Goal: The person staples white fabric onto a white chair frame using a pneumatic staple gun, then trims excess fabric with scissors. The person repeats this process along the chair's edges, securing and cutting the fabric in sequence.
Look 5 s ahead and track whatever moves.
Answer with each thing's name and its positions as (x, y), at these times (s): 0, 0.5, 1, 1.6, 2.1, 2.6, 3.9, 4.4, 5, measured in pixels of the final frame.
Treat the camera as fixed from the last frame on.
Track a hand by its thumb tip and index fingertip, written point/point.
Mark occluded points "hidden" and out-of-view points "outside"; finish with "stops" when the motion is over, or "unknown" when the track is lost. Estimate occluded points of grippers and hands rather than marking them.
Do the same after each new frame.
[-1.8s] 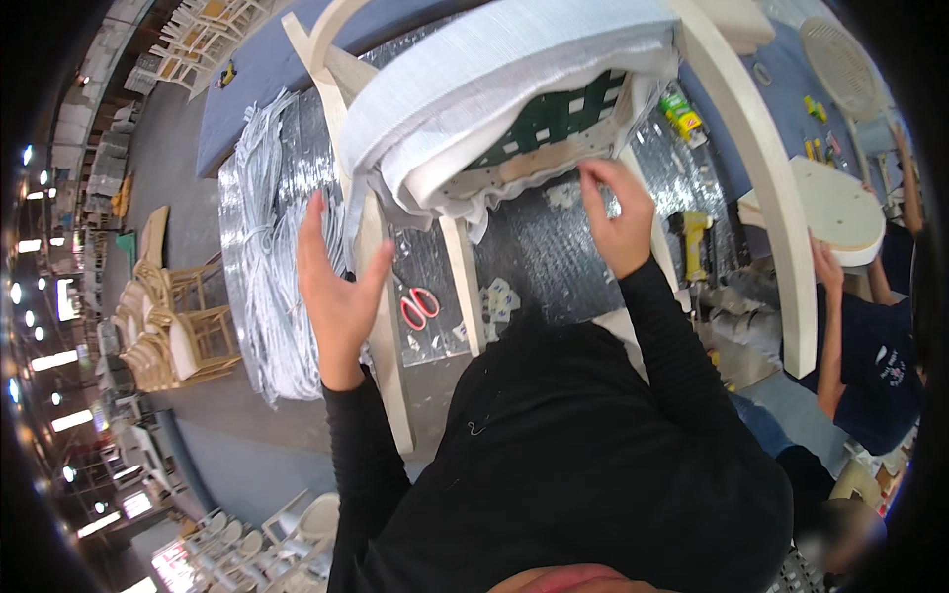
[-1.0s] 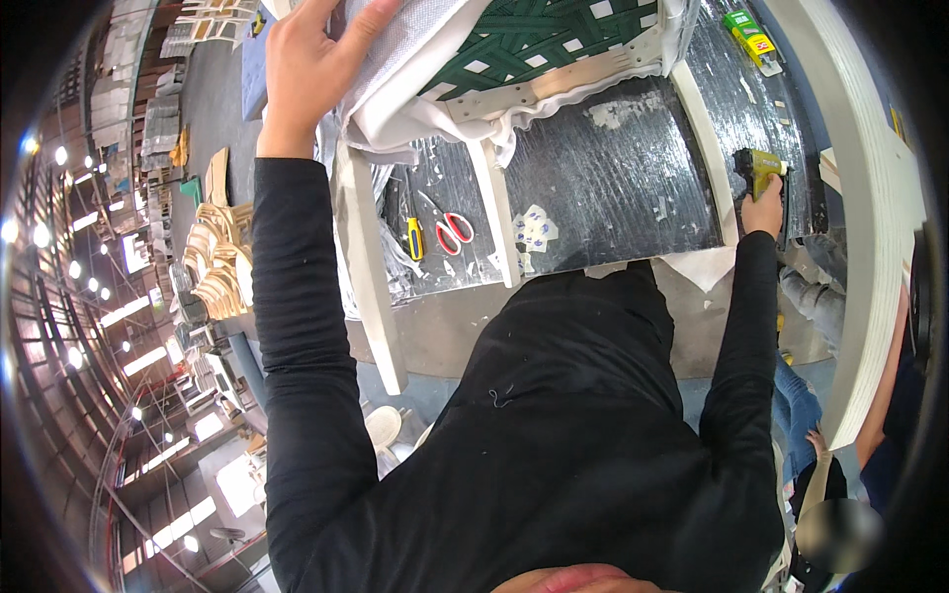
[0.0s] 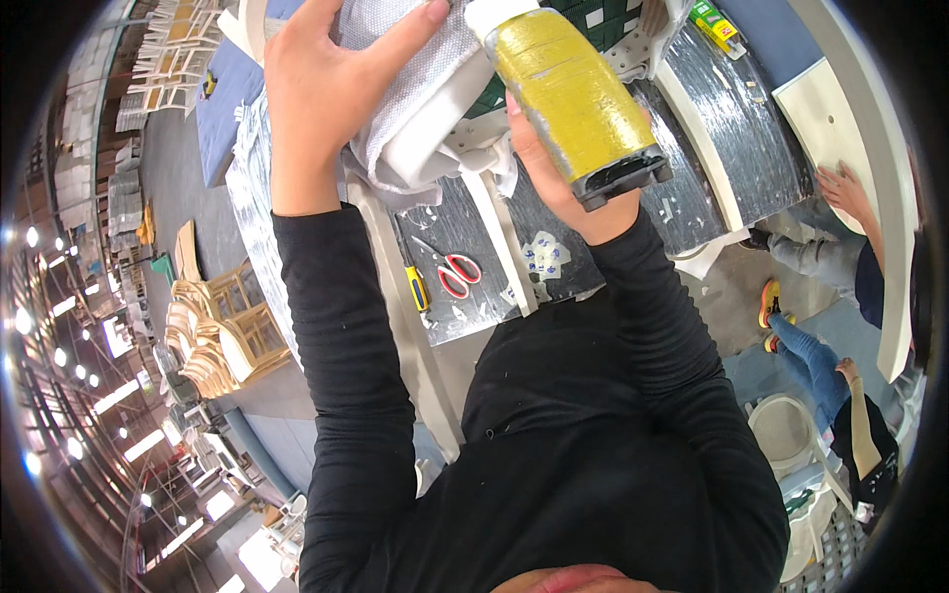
yellow pneumatic staple gun: (571, 107) (544, 100) (526, 112) (505, 115) (559, 137) (733, 248) (759, 181) stops
right hand: (500, 141)/(527, 69) (494, 123)/(511, 77) (480, 143)/(501, 67) (478, 156)/(499, 79) (531, 169)/(537, 111) (724, 256)/(730, 238) (723, 205)/(730, 189) (614, 161)/(617, 158) (331, 180)/(328, 174)

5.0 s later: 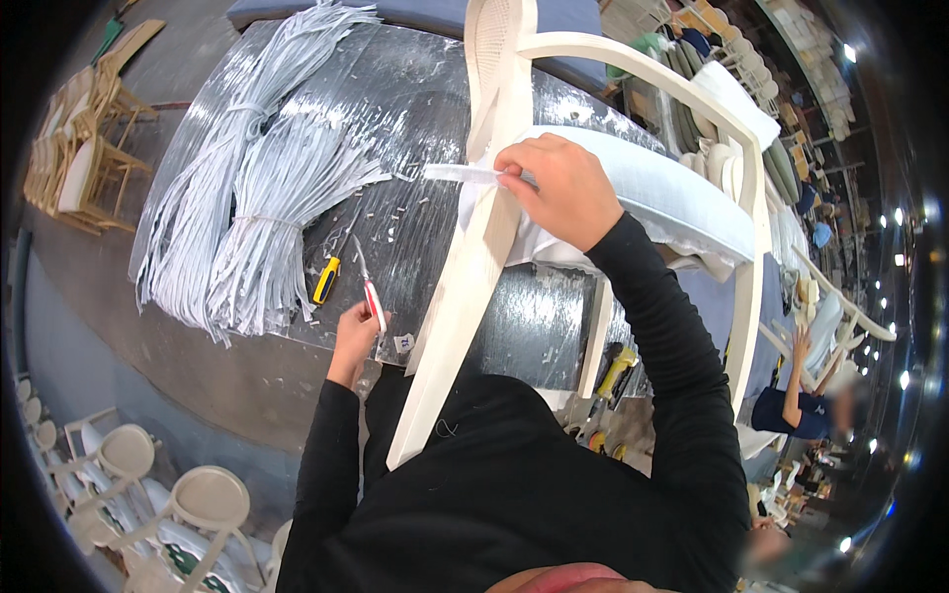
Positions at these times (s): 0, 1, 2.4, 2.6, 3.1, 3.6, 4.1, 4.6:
red and white scissors: (371, 294) (510, 249) (470, 296) (485, 275) (498, 158) (480, 161) (465, 164) (481, 160)
left hand: (385, 312)/(385, 315) (525, 280)/(517, 307) (536, 328)/(526, 330) (558, 305)/(543, 310) (507, 178)/(489, 174) (488, 180)/(471, 177) (485, 181)/(467, 177) (490, 175)/(475, 174)
right hand: (508, 179)/(507, 173) (507, 172)/(506, 168) (499, 172)/(497, 169) (503, 167)/(493, 162) (508, 163)/(491, 156) (517, 169)/(503, 162) (515, 172)/(505, 165) (511, 165)/(500, 156)

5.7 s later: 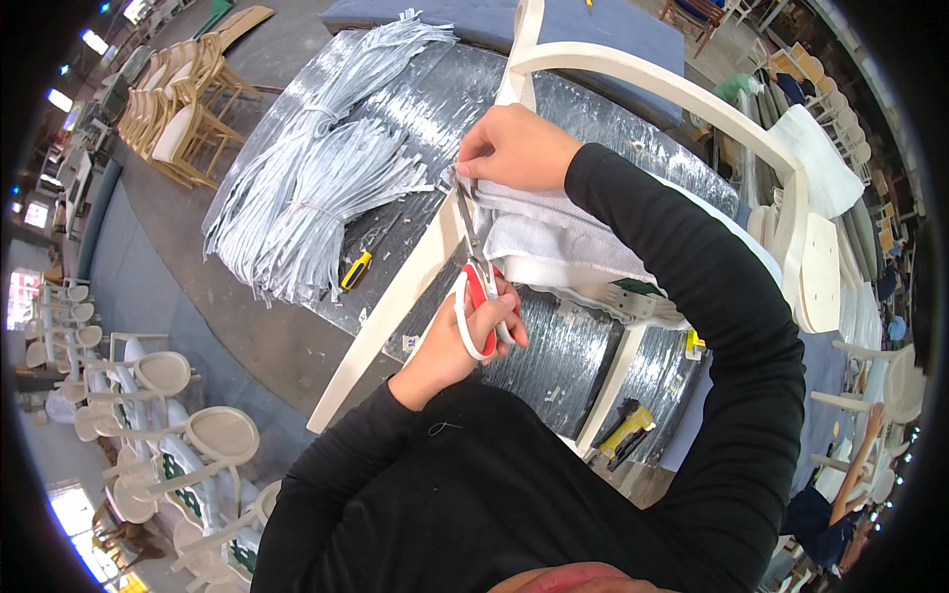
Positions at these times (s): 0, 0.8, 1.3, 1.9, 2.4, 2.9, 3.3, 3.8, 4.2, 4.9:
red and white scissors: (476, 270) (401, 166) (394, 170) (402, 172) (391, 179) (395, 288) (422, 282) (422, 271) (427, 270) (376, 215)
left hand: (511, 297)/(514, 308) (448, 186)/(421, 174) (443, 184)/(418, 176) (446, 191)/(421, 183) (439, 198)/(415, 192) (423, 313)/(440, 346) (439, 316)/(434, 349) (427, 299)/(425, 334) (431, 297)/(438, 335) (403, 226)/(418, 255)
right hand: (468, 171)/(468, 166) (461, 173)/(465, 165) (460, 178)/(464, 173) (468, 181)/(459, 178) (474, 182)/(469, 176) (471, 198)/(473, 188) (488, 200)/(478, 189) stops

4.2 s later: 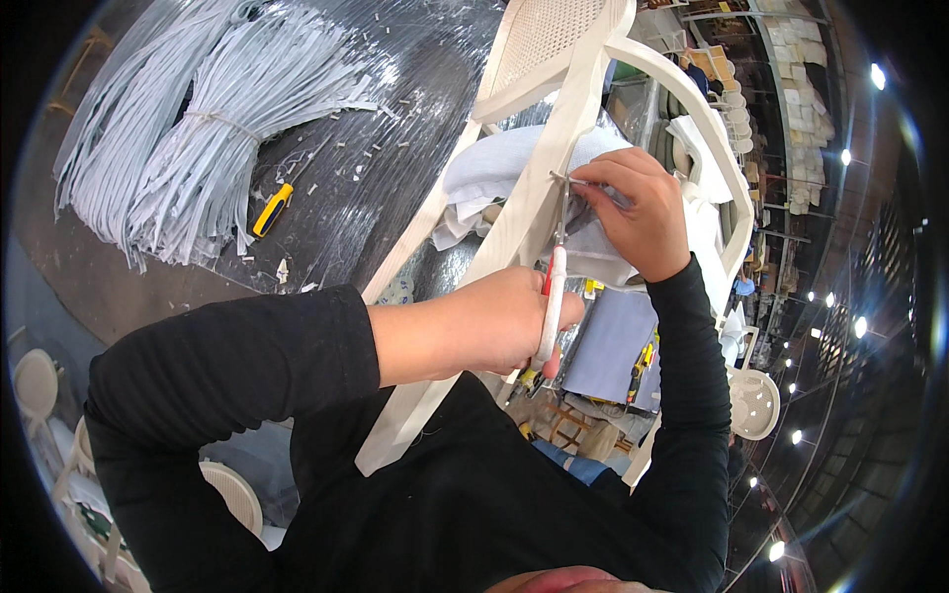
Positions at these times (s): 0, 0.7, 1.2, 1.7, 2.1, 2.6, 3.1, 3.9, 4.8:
red and white scissors: (558, 274) (532, 203) (384, 183) (367, 203) stops
left hand: (584, 315)/(569, 346) (580, 234)/(567, 263) (386, 196)/(371, 193) (560, 178)/(583, 177) (563, 166)/(561, 157) (565, 169)/(565, 156) (542, 152)/(546, 133) (552, 166)/(556, 150) (525, 160)/(521, 148)
right hand: (588, 189)/(584, 177) (590, 190)/(584, 178) (582, 196)/(589, 172) (584, 200)/(596, 186) (584, 195)/(588, 183) (581, 188)/(584, 182) (581, 184)/(586, 178) (586, 192)/(594, 182) (558, 195)/(571, 183)

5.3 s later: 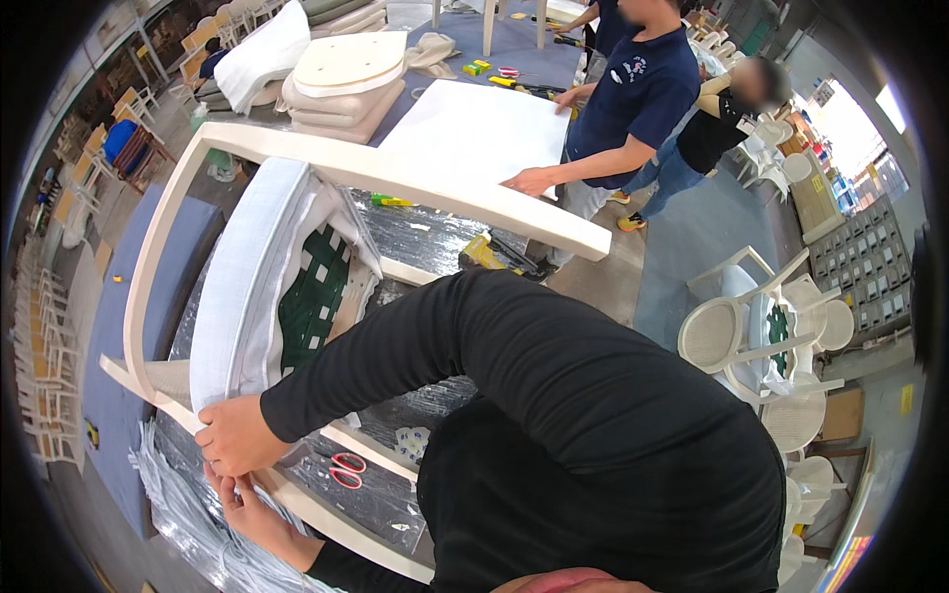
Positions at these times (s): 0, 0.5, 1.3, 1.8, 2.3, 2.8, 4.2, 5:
yellow pneumatic staple gun: (494, 258) (494, 258) (494, 258) (494, 258) (494, 258) (494, 258) (574, 431) (305, 553)
white upholstered wooden armchair: (289, 282) (289, 282) (289, 282) (289, 282) (289, 282) (289, 282) (298, 290) (304, 341)
left hand: (235, 471)/(237, 465) (238, 479)/(234, 474) (251, 450)/(238, 457) (252, 453)/(233, 454) (252, 450)/(237, 447) (244, 478)/(241, 463) (288, 431)/(267, 427) (299, 461)/(284, 438)
right hand: (247, 463)/(237, 457) (245, 468)/(238, 462) (240, 448)/(238, 452) (238, 452)/(234, 450) (218, 446)/(207, 459) (454, 273)/(448, 279) (552, 426)/(541, 392) (363, 518)/(309, 502)

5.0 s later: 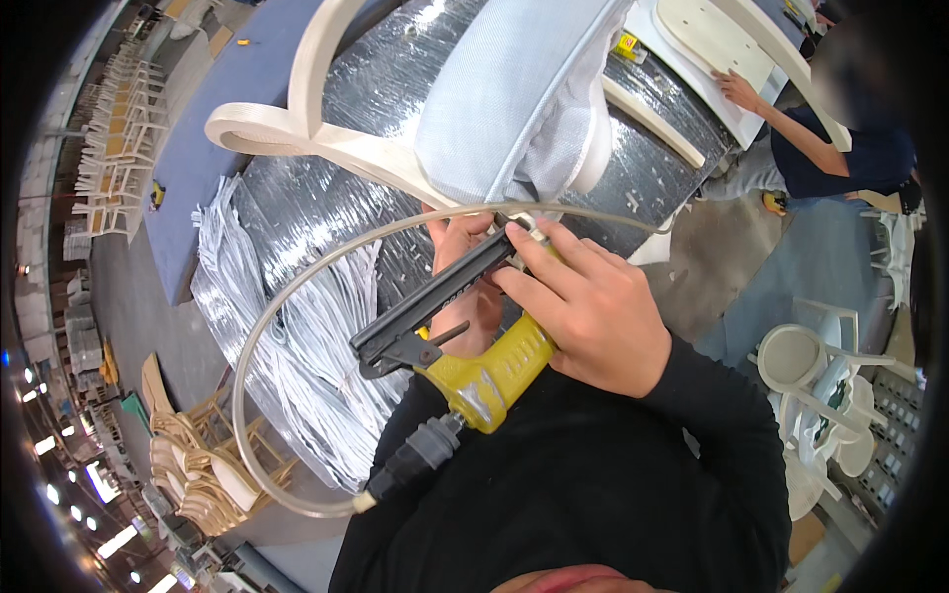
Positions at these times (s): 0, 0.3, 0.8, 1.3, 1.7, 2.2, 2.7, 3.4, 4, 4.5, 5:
yellow pneumatic staple gun: (474, 344) (490, 321) (799, 239) (517, 253) (477, 322) (478, 321) (470, 325) (469, 310) (471, 302) (476, 305) (461, 303)
white upholstered wooden armchair: (534, 104) (533, 102) (543, 68) (535, 67) (527, 93) (523, 124) (522, 125) (514, 121) (519, 129) stops
left hand: (480, 224)/(457, 196) (474, 227)/(468, 206) (475, 208)/(466, 176) (449, 203)/(470, 189) (464, 218)/(464, 194) (473, 214)/(467, 182) (472, 225)/(458, 188) (445, 225)/(414, 161) (468, 217)/(427, 102) (456, 218)/(436, 98) (456, 222)/(438, 96)
right hand: (549, 322)/(509, 271) (544, 321)/(521, 258) (697, 227)/(697, 176) (545, 290)/(526, 260) (536, 312)/(511, 263) (541, 318)/(511, 251) (529, 312)/(508, 250) (527, 292)/(505, 252) (518, 283)/(507, 254) (520, 283)/(509, 257) (513, 281)/(505, 256)

